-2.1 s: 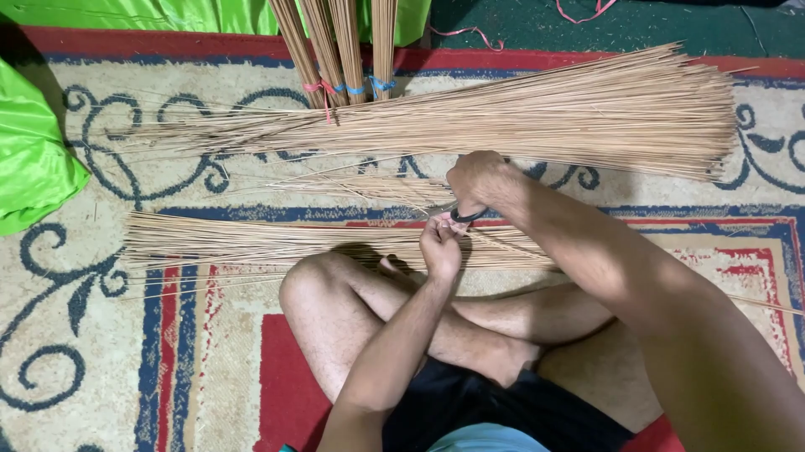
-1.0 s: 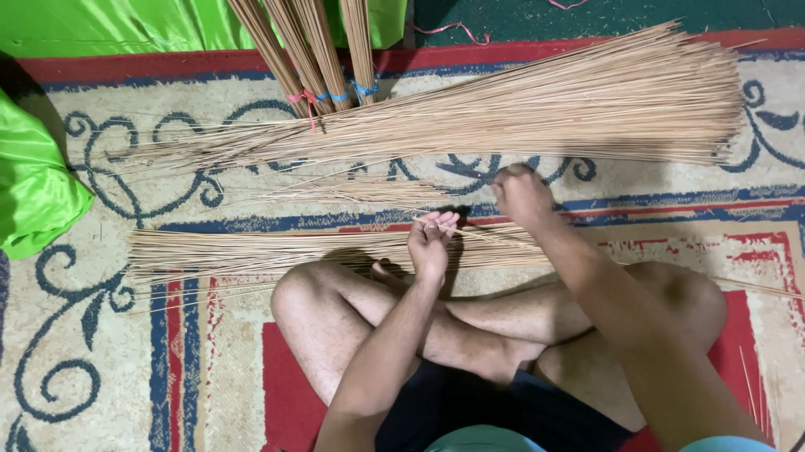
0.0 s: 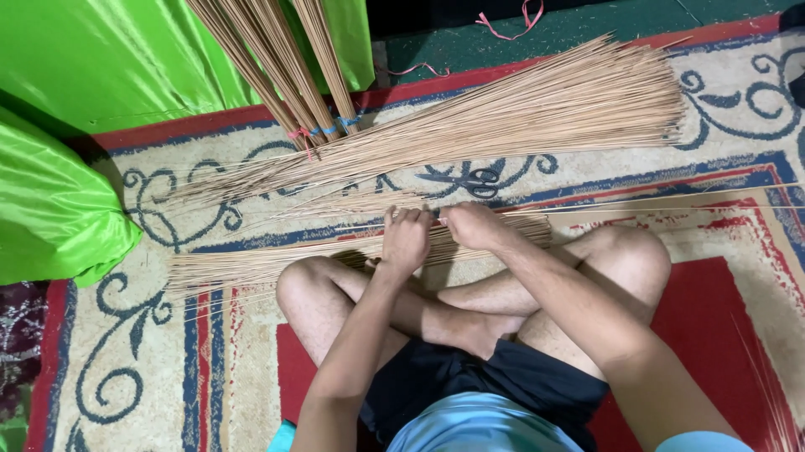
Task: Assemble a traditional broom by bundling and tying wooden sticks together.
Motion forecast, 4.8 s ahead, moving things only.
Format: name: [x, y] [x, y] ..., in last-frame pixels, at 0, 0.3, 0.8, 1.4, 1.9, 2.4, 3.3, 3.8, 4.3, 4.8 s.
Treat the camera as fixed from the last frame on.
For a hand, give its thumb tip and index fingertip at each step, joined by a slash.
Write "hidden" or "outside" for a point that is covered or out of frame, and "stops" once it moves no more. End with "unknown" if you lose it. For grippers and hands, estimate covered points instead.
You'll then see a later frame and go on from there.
few thin wooden sticks: [484, 215] [459, 218] [452, 224] [428, 226] [404, 228] [393, 232] [378, 244] [378, 241] hidden hidden
left hand: [429, 225]/[429, 222] [411, 225]/[406, 227] [438, 228]/[434, 232] [403, 237]/[397, 238] [407, 238]/[407, 236] [418, 236]/[418, 236] [443, 242]/[445, 240] [448, 243]/[442, 235] [433, 235]/[429, 229] [352, 233]/[349, 225]
right hand: [448, 227]/[448, 233] [474, 223]/[473, 229] [457, 233]/[452, 234] [488, 233]/[481, 230] [486, 234]/[482, 232] [479, 232]/[473, 234] [540, 227]/[552, 221] [538, 223]/[551, 216] [546, 214]/[555, 213] [463, 206]/[460, 207]

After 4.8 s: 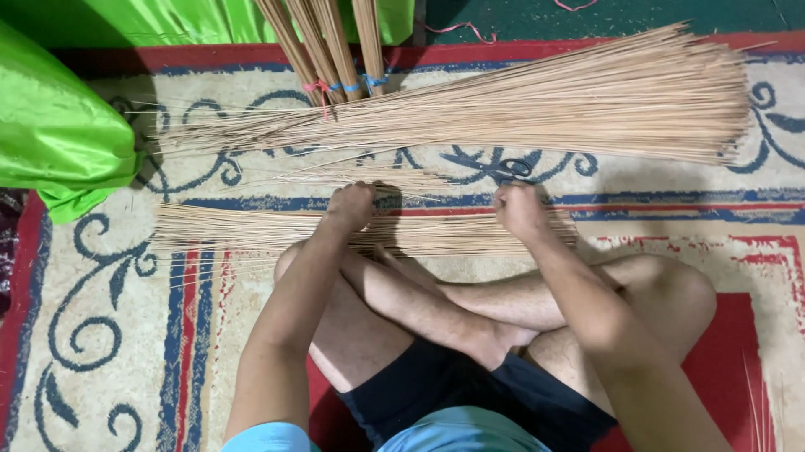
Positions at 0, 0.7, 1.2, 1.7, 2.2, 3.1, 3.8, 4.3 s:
left hand: [371, 213]/[368, 202] [363, 192]/[366, 176] [363, 199]/[359, 191] [365, 201]/[356, 202] [367, 195]/[366, 199] [318, 158]/[303, 154] [338, 161]/[343, 163] [364, 168]/[360, 145]
right hand: [496, 204]/[493, 204] [409, 161]/[409, 154] [410, 160]/[411, 159] [407, 153]/[407, 151] [401, 152]/[400, 149] [405, 154]/[402, 151] [407, 141]/[404, 139] [397, 154]/[396, 149]

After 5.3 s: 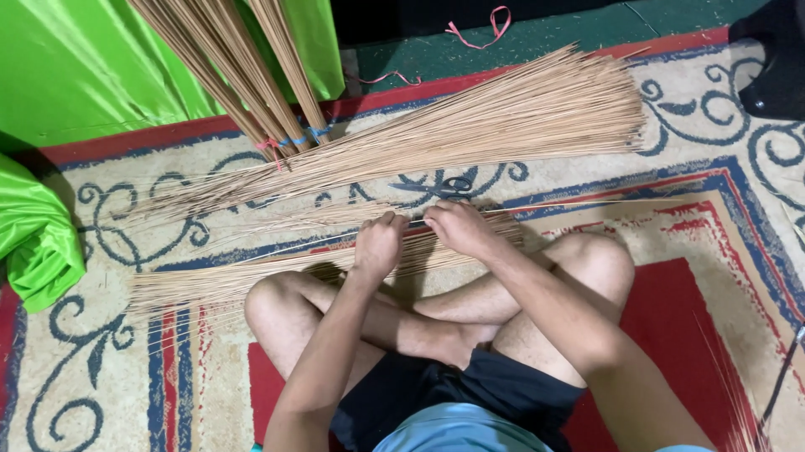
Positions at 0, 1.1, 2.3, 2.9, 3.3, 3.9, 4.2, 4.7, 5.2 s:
few long thin wooden sticks: [421, 222] [399, 226] [357, 242] [344, 241] [343, 246] [331, 242] [319, 242] [329, 248] [355, 242]
left hand: [407, 228]/[406, 227] [371, 233]/[369, 231] [379, 251]/[376, 248] [386, 254]/[377, 245] [385, 259]/[374, 252] [376, 241]/[372, 233] [383, 223]/[382, 227] [389, 227]/[391, 233] [414, 238]/[415, 244]
right hand: [429, 226]/[428, 225] [495, 220]/[491, 222] [520, 230]/[519, 231] [520, 228]/[517, 234] [518, 231]/[512, 233] [510, 217]/[504, 211] [511, 190]/[518, 178] [515, 191]/[525, 179] [459, 227]/[450, 208]

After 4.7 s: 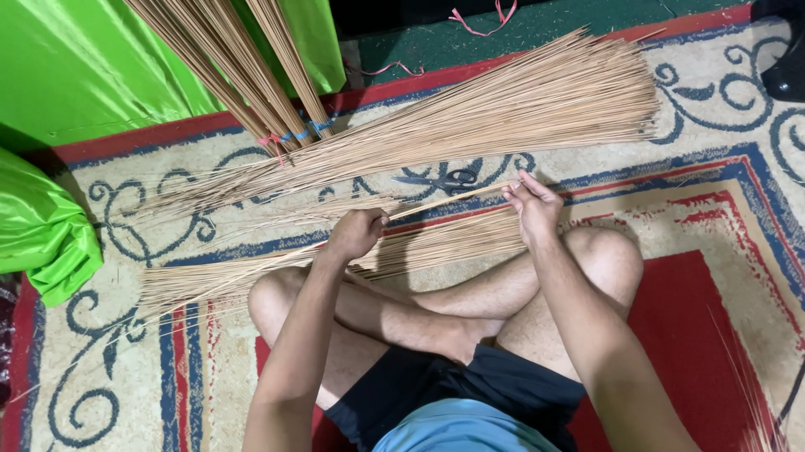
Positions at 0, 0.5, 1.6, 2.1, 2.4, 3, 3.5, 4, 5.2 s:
few long thin wooden sticks: [324, 242] [350, 236] [407, 197] [431, 196] [438, 198] [443, 197] [441, 203] [454, 206] [446, 217]
left hand: [384, 221]/[387, 226] [410, 232]/[411, 237] [393, 208]/[392, 209] [408, 204]/[406, 205] [413, 208]/[413, 211] [401, 214]/[404, 211] [394, 217]/[395, 215] [383, 210]/[390, 206] [380, 201]/[385, 192]
right hand: [512, 182]/[522, 170] [454, 220]/[445, 200] [486, 193]/[485, 190] [471, 194]/[467, 191] [453, 202]/[454, 201] [463, 202]/[459, 201] [446, 206]/[447, 208] [447, 209]/[444, 215] [461, 186]/[465, 174]

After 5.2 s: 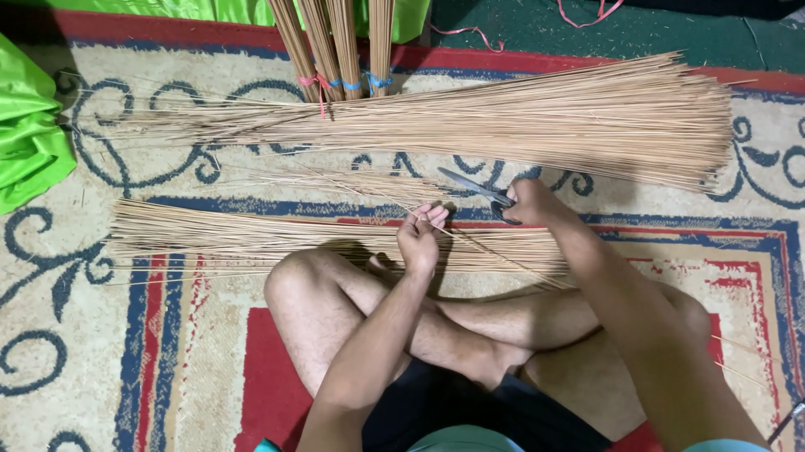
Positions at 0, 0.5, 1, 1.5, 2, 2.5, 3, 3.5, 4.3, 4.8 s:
black-handled scissors: [491, 195] [469, 213] [452, 219] [446, 216] [443, 222] [463, 186] [489, 187] stops
few long thin wooden sticks: [491, 254] [491, 261] [488, 266] [489, 267] [490, 267] [492, 268] [498, 265] [494, 247] [479, 231] [478, 241]
left hand: [420, 215]/[428, 205] [424, 222]/[431, 213] [427, 225]/[436, 217] [425, 229]/[434, 220] [425, 230]/[436, 221] [424, 230]/[431, 220] [425, 227]/[433, 217] [387, 213]/[393, 203] [410, 224]/[403, 223] [468, 245]/[462, 244]
right hand: [506, 215]/[511, 201] [476, 240]/[498, 218] [455, 235]/[470, 209] [458, 221]/[461, 204] [457, 227]/[458, 208] [486, 207]/[494, 196] [490, 214]/[486, 214] [504, 252]/[499, 260] [528, 254]/[522, 251] [491, 259]/[487, 255]

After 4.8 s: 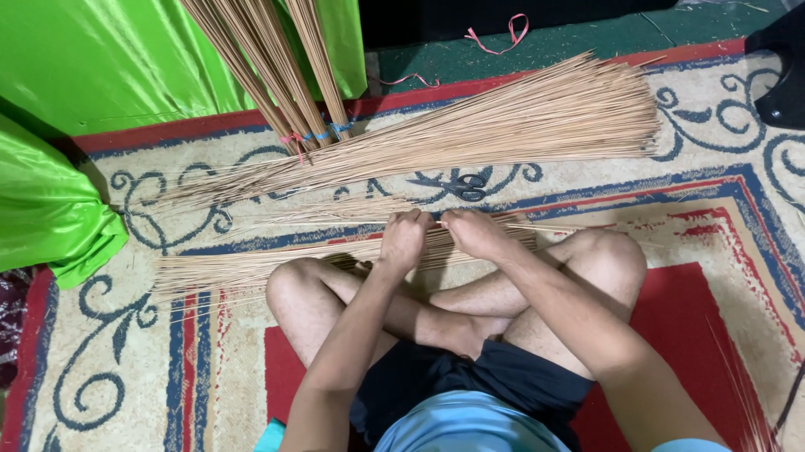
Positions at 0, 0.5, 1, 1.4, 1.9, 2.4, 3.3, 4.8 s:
few long thin wooden sticks: [438, 221] [411, 226] [372, 231] [367, 234] [368, 235] [368, 236] hidden hidden
left hand: [432, 227]/[427, 228] [402, 231]/[396, 232] [396, 229]/[393, 230] [400, 231]/[398, 233] [404, 239]/[402, 242] [402, 245]/[398, 242] [404, 245]/[400, 235] [396, 263]/[398, 227]
right hand: [449, 232]/[448, 231] [479, 226]/[478, 228] [500, 225]/[499, 231] [524, 218]/[524, 218] [528, 226]/[538, 221] [522, 225]/[537, 220] [524, 209]/[533, 214] [445, 207]/[449, 202]

